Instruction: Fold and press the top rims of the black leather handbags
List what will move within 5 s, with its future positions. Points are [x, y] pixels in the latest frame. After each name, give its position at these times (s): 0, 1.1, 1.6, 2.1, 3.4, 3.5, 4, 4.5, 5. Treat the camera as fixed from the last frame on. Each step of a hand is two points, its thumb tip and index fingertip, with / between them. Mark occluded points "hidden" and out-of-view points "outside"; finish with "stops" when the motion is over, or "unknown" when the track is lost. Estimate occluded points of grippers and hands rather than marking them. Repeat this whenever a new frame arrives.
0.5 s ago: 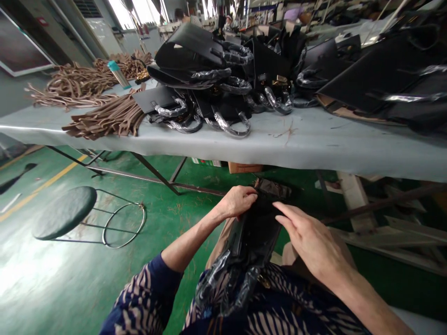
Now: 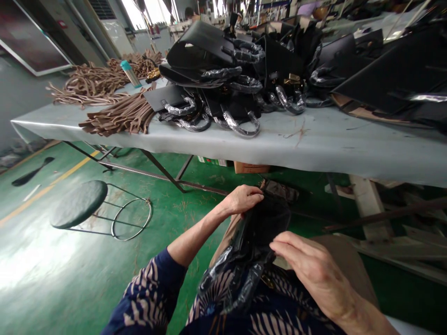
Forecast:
black leather handbag: [250, 251] hidden [288, 230] [250, 252] [274, 259] [274, 260] [275, 258] [275, 259] [270, 255]
left hand: [262, 198]/[265, 201] [229, 184]/[231, 186] [247, 211]/[243, 172] [215, 216]/[229, 207] [267, 209]/[261, 214] [269, 207]/[264, 212] [267, 204]/[264, 206] [266, 204]/[262, 207] [270, 205]/[266, 207]

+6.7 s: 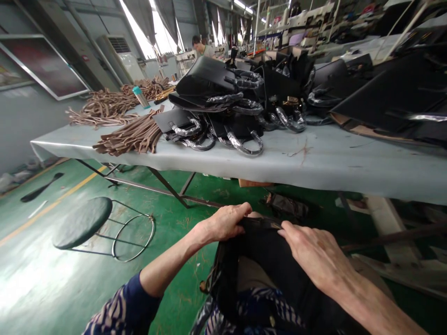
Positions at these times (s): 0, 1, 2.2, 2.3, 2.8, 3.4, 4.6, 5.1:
black leather handbag: [272, 274] [275, 274] [284, 278] [284, 279] [286, 279] [287, 276] stops
left hand: [242, 231]/[251, 217] [255, 233]/[254, 231] [258, 228]/[256, 229] [259, 227]/[256, 229] [261, 223]/[260, 226] [261, 221]/[260, 225] [261, 222]/[261, 226] [261, 222]/[266, 211]
right hand: [283, 231]/[286, 238] [284, 231]/[287, 238] [275, 225]/[281, 231] [275, 224]/[281, 231] [290, 227]/[283, 233] [277, 222]/[283, 231] [272, 221]/[275, 226] [271, 221]/[273, 224]

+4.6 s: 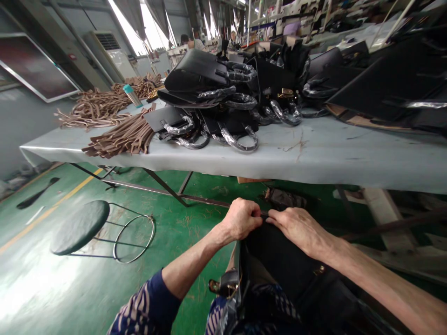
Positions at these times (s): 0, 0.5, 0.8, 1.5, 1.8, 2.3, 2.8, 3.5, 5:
black leather handbag: [286, 273] [286, 273] [285, 273] [278, 274] [275, 274] [282, 251] [283, 251] [282, 251] [286, 253]
left hand: [258, 220]/[258, 224] [258, 220]/[262, 209] [254, 214]/[256, 209] [227, 278]/[230, 233] [227, 269]/[234, 244] [234, 243]/[239, 225] [239, 222]/[243, 223] [238, 227]/[237, 221] [239, 225]/[232, 217]
right hand: [269, 219]/[273, 224] [268, 219]/[270, 221] [257, 217]/[260, 220] [256, 216]/[254, 218] [248, 217]/[248, 217] [266, 205]/[270, 210] [267, 206]/[271, 211] [268, 207]/[272, 211] [273, 208]/[277, 214]

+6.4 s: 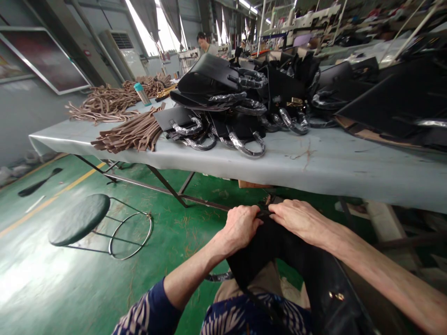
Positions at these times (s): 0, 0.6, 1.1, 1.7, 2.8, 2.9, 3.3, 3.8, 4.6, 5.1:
black leather handbag: [290, 261] [289, 258] [287, 260] [283, 255] [287, 263] [287, 264] [290, 265] [295, 267] [298, 270] [299, 275]
left hand: [261, 222]/[257, 221] [264, 220]/[261, 223] [265, 220]/[262, 225] [248, 233]/[250, 232] [253, 232]/[241, 244] [253, 233]/[242, 245] [254, 233]/[245, 246] [268, 236]/[256, 245] [273, 239]/[266, 247] [273, 242]/[273, 246]
right hand: [274, 214]/[276, 219] [272, 218]/[273, 219] [269, 215]/[274, 221] [265, 215]/[270, 221] [267, 230]/[271, 234] [266, 230]/[273, 234] [269, 231]/[273, 235] [272, 233]/[279, 237] [277, 235]/[285, 241] [278, 238]/[287, 240]

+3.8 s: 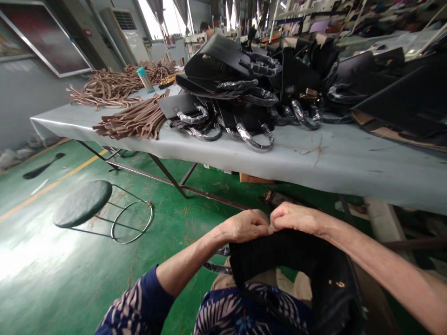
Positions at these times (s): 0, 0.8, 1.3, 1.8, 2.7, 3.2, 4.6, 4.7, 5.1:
black leather handbag: [297, 263] [300, 266] [301, 271] [301, 269] [297, 268] [295, 264] [287, 259] [287, 256] [285, 256]
left hand: [271, 232]/[258, 239] [276, 235]/[268, 242] [275, 237]/[275, 241] [274, 232]/[272, 235] [247, 237]/[249, 239] [237, 228]/[233, 235] [257, 231]/[254, 238] [255, 230]/[249, 237] [252, 230]/[245, 236]
right hand: [275, 229]/[282, 233] [280, 231]/[288, 237] [280, 233]/[289, 236] [273, 229]/[285, 238] [273, 228]/[283, 236] [273, 226]/[283, 233] [278, 211]/[284, 222] [286, 205]/[290, 217] [293, 218]/[297, 227]

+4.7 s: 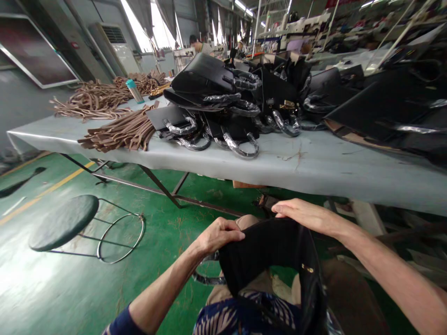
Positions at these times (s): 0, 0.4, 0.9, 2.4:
black leather handbag: [276, 261] [274, 260] [272, 261] [285, 271]
left hand: [245, 236]/[240, 244] [242, 236]/[236, 243] [270, 223]/[265, 227] [281, 223]/[272, 224]
right hand: [273, 210]/[278, 221] [280, 222]/[285, 230] [274, 218]/[283, 231] [290, 226]/[289, 224]

